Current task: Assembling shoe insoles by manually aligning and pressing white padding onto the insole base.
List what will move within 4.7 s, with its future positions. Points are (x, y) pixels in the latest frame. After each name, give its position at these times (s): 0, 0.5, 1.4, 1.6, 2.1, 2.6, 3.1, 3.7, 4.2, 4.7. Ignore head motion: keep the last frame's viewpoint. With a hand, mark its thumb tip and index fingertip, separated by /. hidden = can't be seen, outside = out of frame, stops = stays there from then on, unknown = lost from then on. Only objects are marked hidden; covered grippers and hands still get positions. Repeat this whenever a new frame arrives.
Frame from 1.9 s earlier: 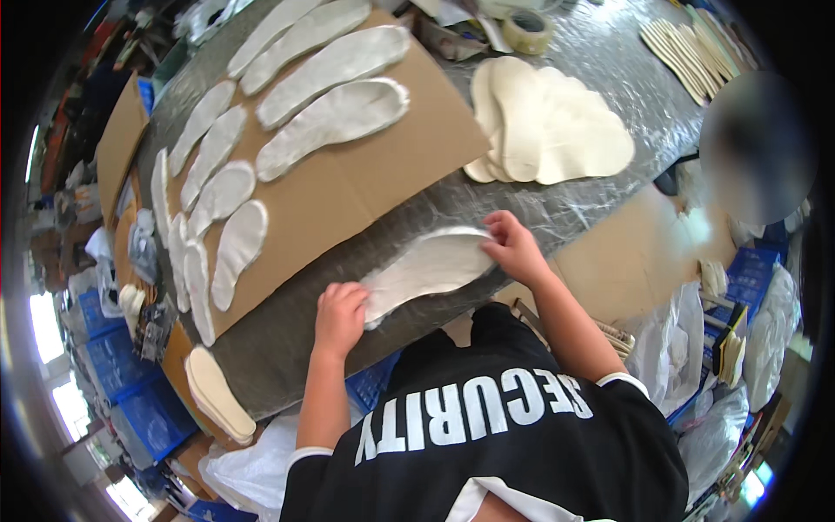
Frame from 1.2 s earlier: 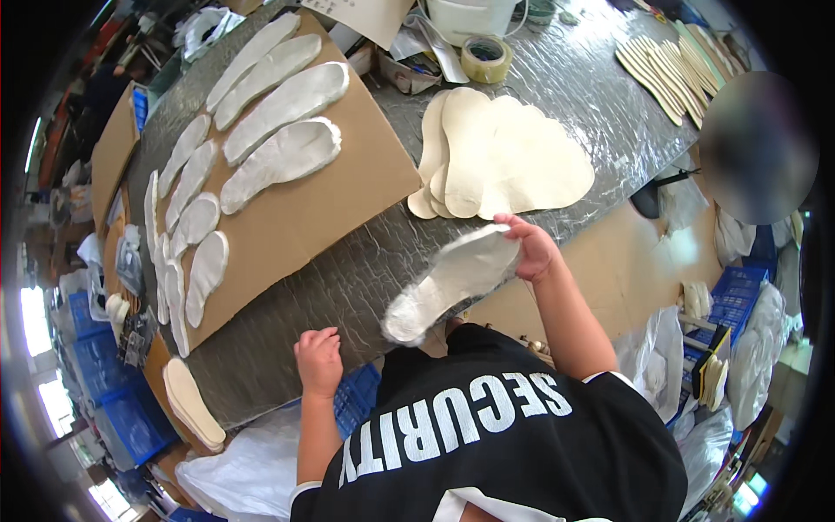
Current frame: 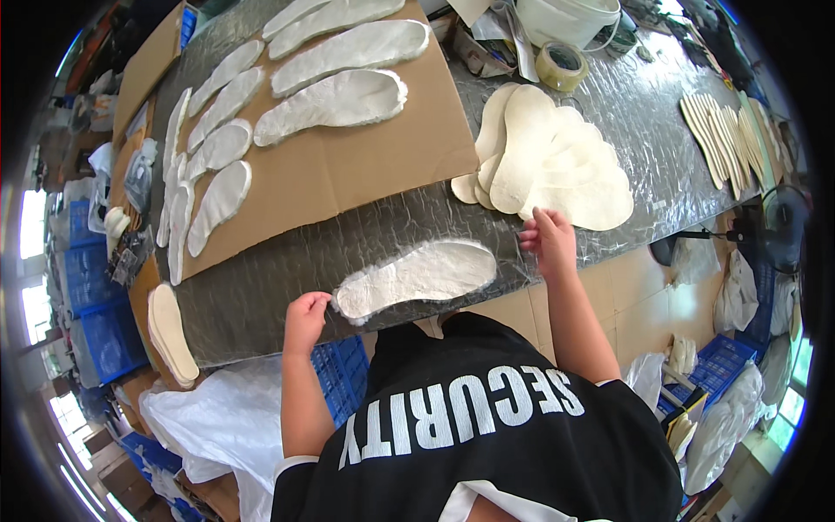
white fluffy insole padding: (415, 278) (415, 278) (415, 278) (415, 278) (464, 277) (472, 279) stops
cream felt insole base: (522, 149) (515, 141) (578, 134) (503, 179) (435, 269) (445, 275) stops
left hand: (321, 302)/(328, 300) (386, 278)/(387, 267) (507, 138)/(526, 155) (496, 155)/(517, 165) (408, 331)/(382, 282) (408, 323)/(410, 267) (403, 317)/(413, 264) (408, 318)/(411, 261) (404, 313)/(414, 263) (412, 314)/(412, 261)
right hand: (532, 210)/(528, 215) (498, 191)/(527, 170) (564, 222)/(562, 203) (495, 299)/(496, 272) (463, 298)/(473, 253) (468, 302)/(487, 267) (467, 298)/(482, 267) (466, 297)/(479, 269) (466, 296)/(480, 267) (465, 312)/(476, 301)

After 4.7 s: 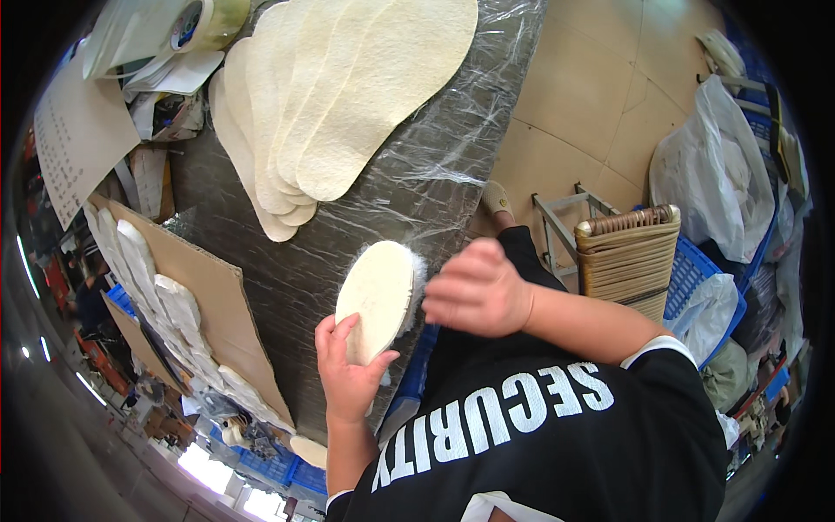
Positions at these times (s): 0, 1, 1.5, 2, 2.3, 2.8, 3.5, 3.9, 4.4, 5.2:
white fluffy insole padding: (416, 284) (416, 277) (420, 272) (425, 271) (424, 271) (422, 276) (342, 305) (346, 309) (343, 296) (382, 308)
cream felt insole base: (373, 305) (371, 304) (373, 300) (375, 295) (374, 296) (374, 295) (394, 322) (399, 328) (385, 308) (344, 299)
left hand: (400, 355)/(351, 319) (398, 354)/(351, 318) (400, 346)/(353, 314) (393, 340)/(352, 306) (393, 338)/(354, 303) (394, 345)/(354, 304) (384, 352)/(373, 331) (387, 355)/(385, 334) (385, 349)/(334, 305) (312, 303)/(320, 297)
right hand: (437, 315)/(431, 300) (433, 326)/(426, 317) (435, 328)/(424, 319) (434, 329)/(420, 318) (434, 329)/(417, 317) (436, 297)/(434, 269) (422, 251)/(406, 252) (373, 291)/(390, 297) (413, 255)/(389, 229) (416, 338)/(396, 321)

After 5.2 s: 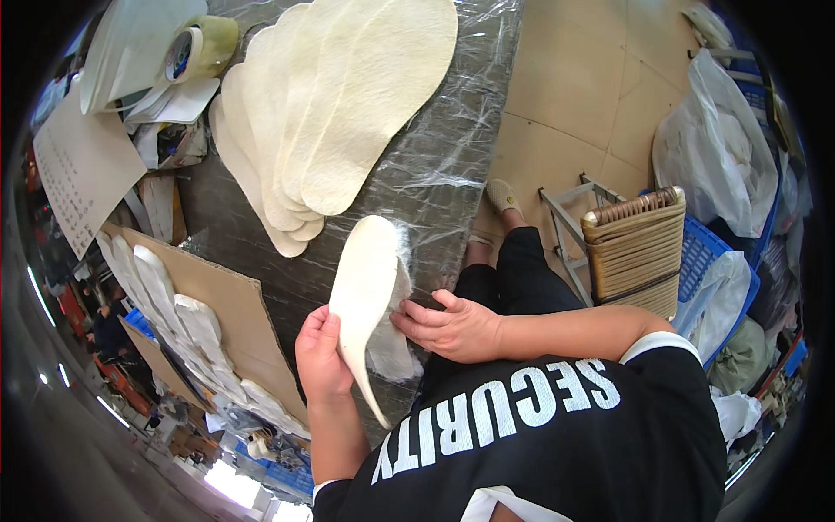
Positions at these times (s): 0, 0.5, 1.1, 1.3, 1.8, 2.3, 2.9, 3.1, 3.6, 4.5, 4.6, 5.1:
white fluffy insole padding: (397, 313) (408, 313) (401, 310) (399, 307) (392, 301) (402, 303) (406, 319) (408, 321) (401, 321) (404, 322) (403, 322) (409, 327)
cream felt insole base: (359, 307) (366, 310) (363, 304) (363, 304) (359, 299) (370, 295) (370, 314) (371, 312) (359, 320) (364, 322) (362, 322) (372, 321)
left hand: (328, 312)/(336, 307) (335, 321)/(332, 314) (330, 311)/(331, 310) (331, 309)/(332, 307) (324, 300)/(329, 299) (338, 295)/(341, 295) (342, 320)/(345, 313) (343, 314)/(350, 304) (333, 319)/(351, 315) (339, 321)/(354, 320) (340, 323)/(357, 320) (347, 323)/(358, 317)
right hand: (432, 341)/(411, 325) (432, 357)/(422, 351) (443, 372)/(425, 365) (431, 369)/(410, 360) (422, 382)/(401, 377) (430, 398)/(421, 391) (405, 273)/(395, 235) (402, 274)/(393, 248) (401, 286)/(391, 258) (405, 286)/(389, 253) stops

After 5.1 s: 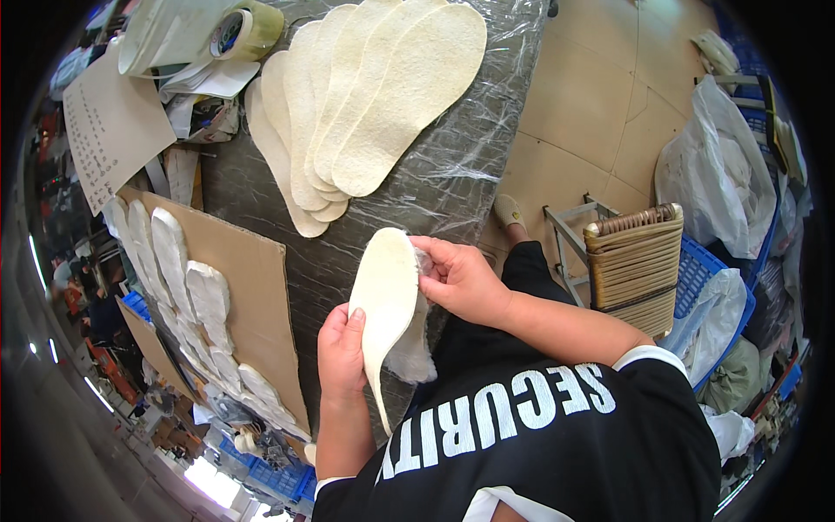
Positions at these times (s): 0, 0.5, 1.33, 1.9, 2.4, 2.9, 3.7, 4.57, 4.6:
white fluffy insole padding: (416, 320) (414, 324) (412, 324) (403, 330) (399, 342) (396, 348) (372, 271) hidden hidden
cream felt insole base: (381, 311) (381, 305) (388, 301) (384, 299) (394, 296) (393, 296) (401, 305) (413, 291) (413, 292)
left hand: (356, 310)/(367, 306) (356, 303)/(365, 297) (360, 298)/(364, 293) (358, 292)/(362, 290) (365, 289)/(369, 287) (367, 286)/(364, 284) (380, 295)/(369, 291) (385, 304)/(381, 306) (385, 304)/(382, 305)
right hand: (417, 282)/(400, 243) (427, 301)/(425, 241) (442, 346)/(411, 319) (441, 347)/(408, 320) (438, 353)/(406, 324) (436, 351)/(406, 325) (450, 313)/(382, 271) (467, 303)/(411, 249) (467, 305)/(411, 250)

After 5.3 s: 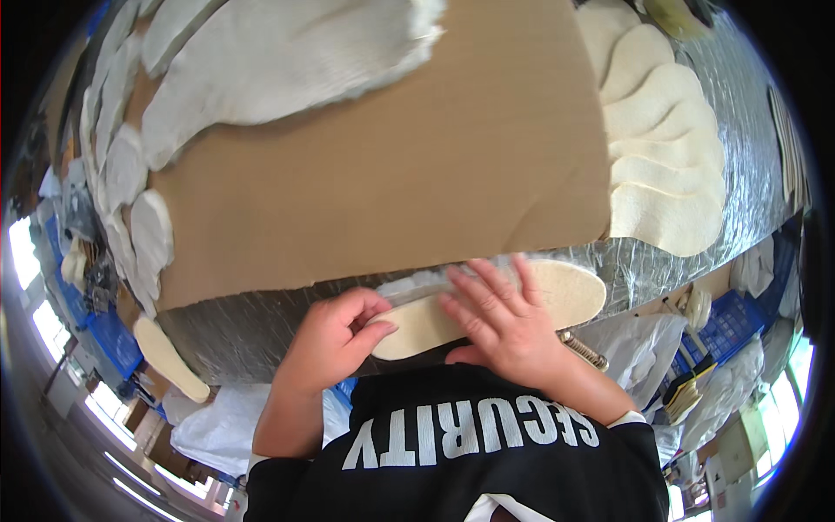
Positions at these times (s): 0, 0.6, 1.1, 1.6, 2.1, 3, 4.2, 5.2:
white fluffy insole padding: (431, 282) (417, 269) (419, 270) (418, 271) (417, 279) (419, 303) (394, 314) (422, 350)
cream felt insole base: (483, 311) (476, 302) (478, 297) (479, 297) (484, 300) (461, 326) (439, 335) (443, 330)
left hand: (388, 325)/(382, 315) (384, 293)/(381, 290) (393, 296)/(399, 298) (398, 301)/(401, 306) (402, 316)/(403, 317) (416, 341)/(398, 321) (381, 334)/(370, 328) (402, 352)/(357, 335)
right hand: (462, 349)/(445, 288) (443, 331)/(416, 286) (447, 332)/(427, 274) (444, 336)/(429, 273) (447, 337)/(428, 278) (434, 347)/(424, 324) (428, 338)/(436, 302) (432, 289)/(423, 295)

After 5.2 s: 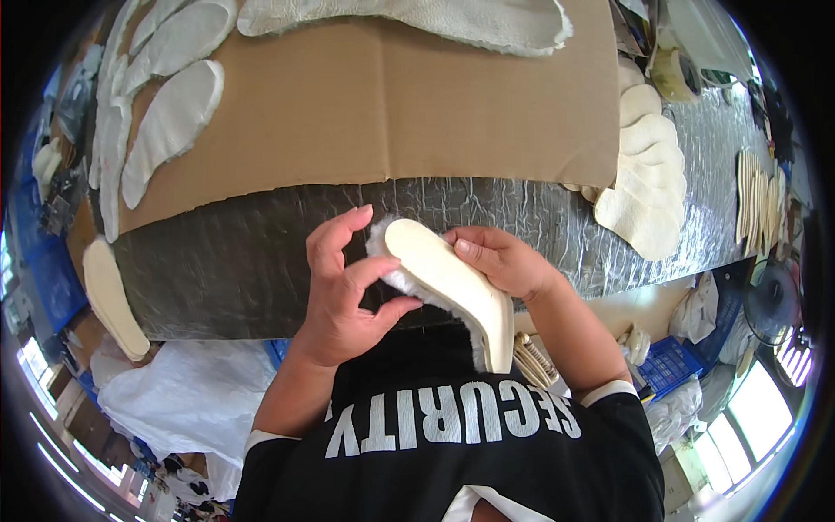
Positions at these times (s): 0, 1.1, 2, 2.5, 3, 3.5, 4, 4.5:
white fluffy insole padding: (437, 298) (467, 359) (479, 382) (482, 392) (437, 380) (430, 391) (493, 388) (485, 382)
cream felt insole base: (459, 281) (476, 348) (489, 370) (493, 385) (484, 397) (484, 404) (495, 377) (492, 367)
left hand: (414, 300)/(394, 258) (397, 336)/(410, 337) (403, 358)/(409, 345) (414, 349)/(418, 348) (416, 364)/(412, 348) (405, 380)/(399, 357) (423, 381)/(424, 370) (454, 374)/(461, 371)
right hand: (449, 244)/(430, 256) (415, 317)/(394, 317) (430, 319)/(409, 316) (429, 353)/(407, 337) (435, 402)/(386, 346) (434, 415)/(375, 361) (485, 417)/(399, 357) (441, 337)/(412, 355)

